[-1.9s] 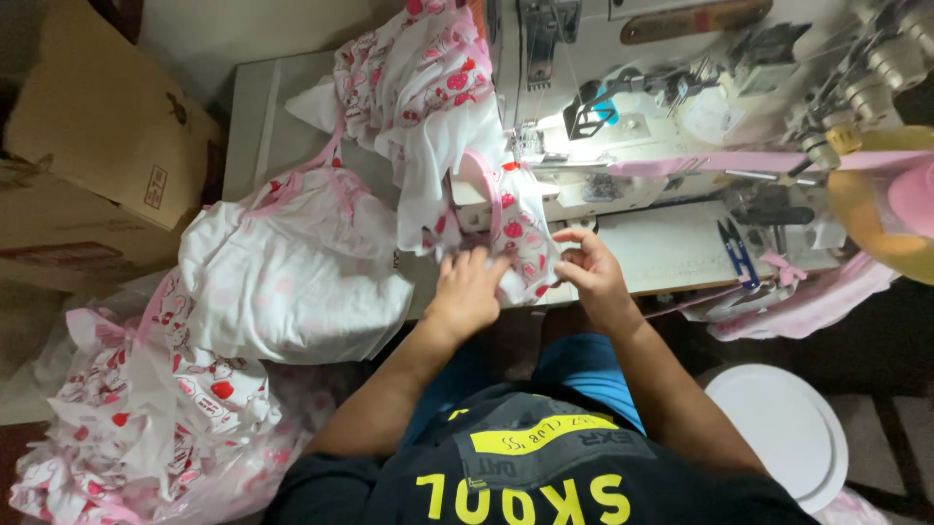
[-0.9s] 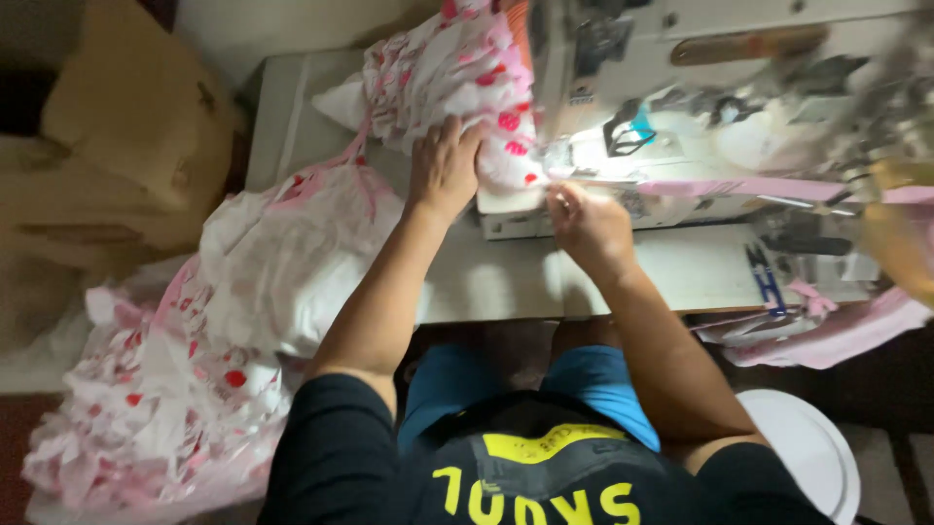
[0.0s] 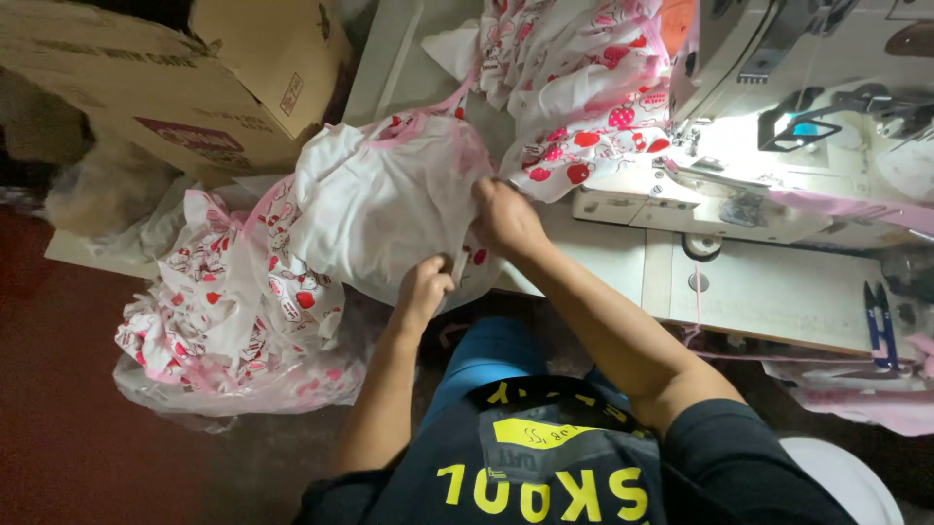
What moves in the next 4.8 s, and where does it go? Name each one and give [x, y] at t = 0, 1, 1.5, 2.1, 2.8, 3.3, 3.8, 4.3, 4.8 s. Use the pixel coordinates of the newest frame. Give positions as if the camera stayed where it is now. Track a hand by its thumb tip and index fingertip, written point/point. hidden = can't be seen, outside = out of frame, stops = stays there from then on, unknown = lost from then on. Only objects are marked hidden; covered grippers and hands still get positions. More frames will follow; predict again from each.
white garment with red print and pink trim: [401, 204] [597, 244] [612, 231] [606, 211] [608, 186] [605, 117] [583, 132] stops
white garment with red print and pink trim: hidden [400, 200] [400, 200] [400, 200] [400, 200] [400, 200] [400, 200] [385, 206] [404, 223]
left hand: [449, 283]/[445, 280] [644, 193]/[648, 148] [568, 254]/[578, 225] [598, 115]/[578, 87] [560, 234]/[579, 236] [560, 119]/[587, 94] [475, 274]/[474, 269] [439, 275]/[438, 265] [342, 198]/[329, 203]
right hand: [483, 226]/[480, 191] [692, 261]/[681, 263] [677, 277]/[672, 282] [655, 256]/[653, 266] [666, 241]/[676, 215] [663, 194]/[662, 186] [539, 237]/[530, 227] [489, 202]/[472, 176] [461, 204]/[448, 176]

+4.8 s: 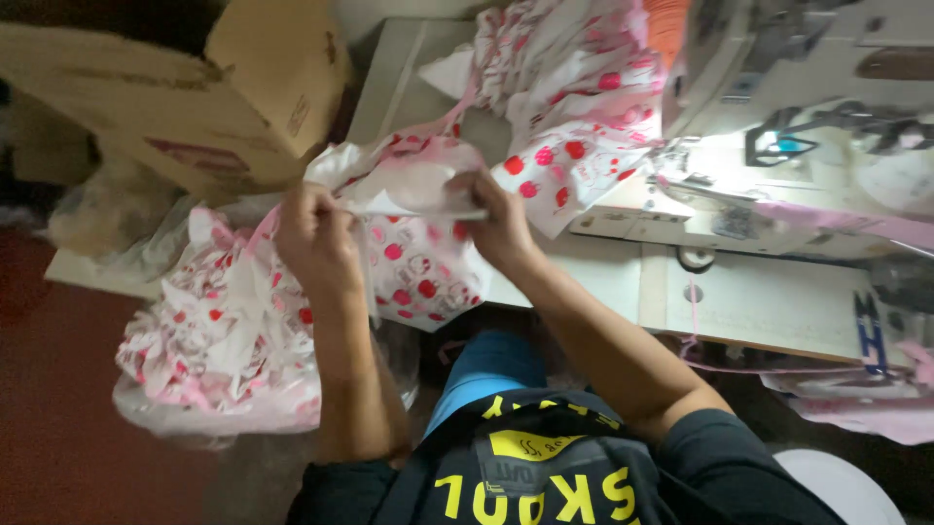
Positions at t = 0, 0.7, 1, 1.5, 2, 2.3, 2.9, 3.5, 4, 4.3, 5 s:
white garment with red print and pink trim: [416, 233] [614, 264] [627, 262] [596, 229] [602, 200] [594, 213] [583, 154] [588, 167] [576, 145] [580, 108] [580, 108]
bunch of white and pink printed garments: [562, 61] [562, 61] [562, 61] [562, 61] [562, 61] [562, 61] [562, 61] [561, 27] [537, 23] stops
left hand: [354, 211]/[342, 216] [652, 217]/[660, 184] [631, 229]/[640, 209] [585, 178]/[566, 132] [588, 168]/[588, 142] [570, 271]/[598, 246] [574, 134]/[583, 109] [533, 52]/outside [525, 158]/[517, 107] [453, 233]/[455, 204] [485, 283]/[486, 275]
right hand: [467, 217]/[455, 191] [682, 283]/[674, 280] [676, 276]/[672, 277] [651, 291]/[647, 296] [643, 274]/[643, 271] [652, 284]/[660, 260] [660, 206]/[652, 191] [640, 274]/[637, 267] [632, 270]/[637, 269] [636, 269]/[640, 269] [520, 217]/[516, 211]

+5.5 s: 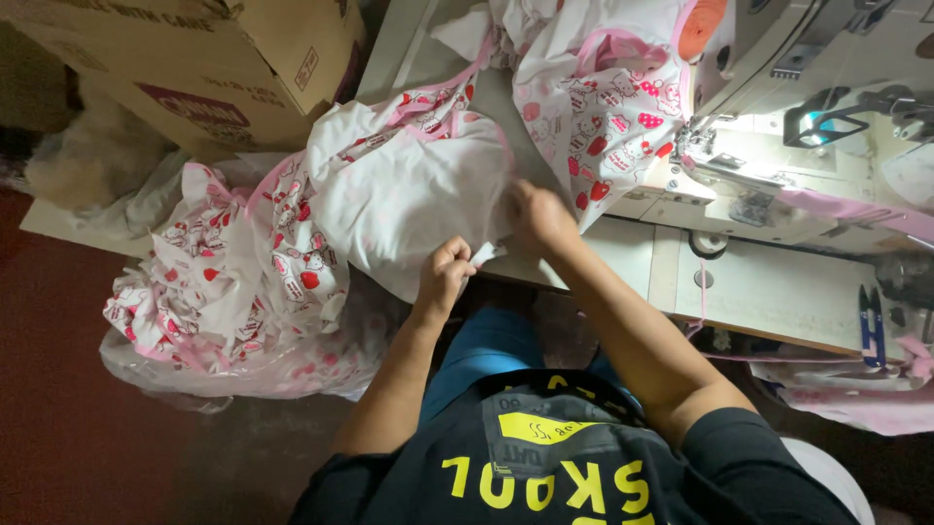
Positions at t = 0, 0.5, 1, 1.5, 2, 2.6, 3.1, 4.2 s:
white garment with red print and pink trim: [416, 197] [419, 198] [425, 198] [427, 193] [434, 253] [558, 219] [627, 240] [644, 205]
left hand: [473, 271]/[464, 267] [485, 286]/[477, 282] [491, 275]/[493, 271] [498, 257]/[496, 255] [365, 228]/[367, 221] [583, 146]/[594, 140] [652, 200]/[665, 169] [600, 125]/[597, 87]
right hand: [521, 223]/[516, 209] [519, 229]/[511, 211] [535, 228]/[515, 207] [516, 239]/[507, 201] [481, 246]/[466, 224] [594, 276]/[587, 252] [668, 266]/[661, 269] [649, 267]/[644, 273]

